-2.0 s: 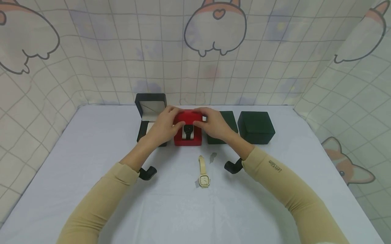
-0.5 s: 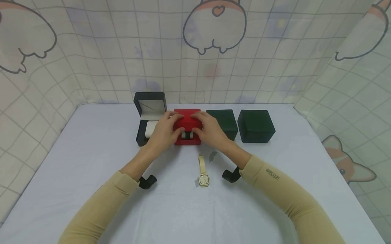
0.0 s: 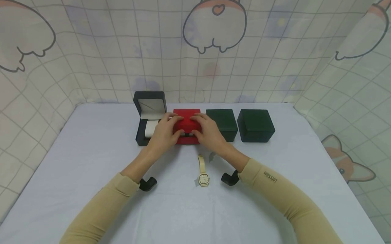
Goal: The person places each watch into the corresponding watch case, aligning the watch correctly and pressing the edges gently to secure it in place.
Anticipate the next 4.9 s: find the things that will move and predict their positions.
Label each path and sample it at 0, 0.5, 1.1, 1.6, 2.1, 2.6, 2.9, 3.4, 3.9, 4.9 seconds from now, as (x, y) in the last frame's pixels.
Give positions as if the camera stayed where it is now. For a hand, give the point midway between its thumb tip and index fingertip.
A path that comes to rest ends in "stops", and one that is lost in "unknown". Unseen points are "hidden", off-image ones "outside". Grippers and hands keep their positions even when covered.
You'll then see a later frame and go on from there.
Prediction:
left hand: (184, 125) (184, 127) (183, 130) (183, 129) (183, 131) (174, 130) (165, 127) (157, 127) (154, 129) (153, 129)
right hand: (191, 125) (191, 127) (191, 129) (190, 129) (192, 133) (198, 141) (202, 147) (207, 154) (205, 160) (202, 167)

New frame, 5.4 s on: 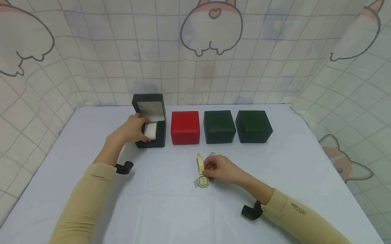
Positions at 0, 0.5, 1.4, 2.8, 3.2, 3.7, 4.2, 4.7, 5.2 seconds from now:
cream and gold wristwatch: (202, 176) (201, 175) (202, 168) (204, 151) (203, 151) (201, 151) (200, 151) stops
white watch cushion: (151, 131) (151, 132) (149, 127) (164, 138) (171, 143) (180, 148) (184, 149) (186, 149) (188, 149)
left hand: (152, 131) (153, 132) (150, 127) (164, 139) (170, 143) (180, 147) (183, 148) (186, 147) (190, 148)
right hand: (201, 169) (200, 169) (201, 163) (205, 147) (203, 145) (200, 146) (199, 147) stops

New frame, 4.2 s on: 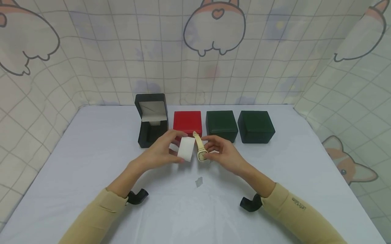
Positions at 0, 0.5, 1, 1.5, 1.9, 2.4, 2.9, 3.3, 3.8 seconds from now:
cream and gold wristwatch: (202, 151) (200, 152) (199, 152) (198, 151) (199, 148) (201, 142) (201, 140) (202, 139) (200, 143)
white watch cushion: (186, 148) (188, 148) (190, 149) (189, 147) (190, 146) (192, 142) stops
left hand: (185, 147) (188, 147) (192, 148) (191, 146) (192, 144) (191, 141) stops

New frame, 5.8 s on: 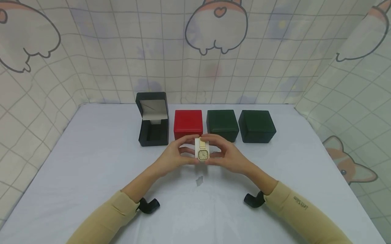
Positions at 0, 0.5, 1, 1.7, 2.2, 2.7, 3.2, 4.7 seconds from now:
cream and gold wristwatch: (203, 152) (203, 150) (202, 148) (203, 146) (203, 146) (202, 147) (199, 147) (166, 135)
white watch cushion: (201, 149) (201, 148) (200, 146) (201, 146) (201, 146) (200, 148) (198, 148) (167, 136)
left hand: (198, 148) (198, 146) (197, 144) (198, 145) (198, 145) (199, 147) (196, 147) (165, 135)

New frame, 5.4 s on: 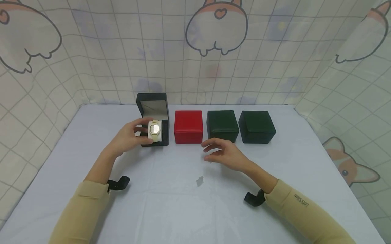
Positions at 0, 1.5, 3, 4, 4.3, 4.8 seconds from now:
left hand: (155, 130) (153, 129) (138, 106) (149, 93) (151, 96) (152, 97)
right hand: (203, 151) (191, 142) (184, 111) (169, 97) (165, 97) (163, 98)

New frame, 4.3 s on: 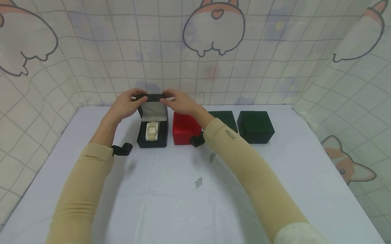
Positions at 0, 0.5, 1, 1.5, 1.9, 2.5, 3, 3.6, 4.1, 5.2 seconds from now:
black watch box: (152, 120) (152, 120) (152, 120) (152, 122) (152, 123) (152, 124) (152, 125) (152, 127) stops
left hand: (149, 97) (150, 98) (150, 100) (150, 103) (150, 105) (149, 108) (149, 110) (149, 112) (148, 114) (148, 118)
right hand: (163, 98) (161, 99) (159, 100) (159, 103) (158, 105) (158, 108) (157, 111) (157, 112) (157, 115) (156, 118)

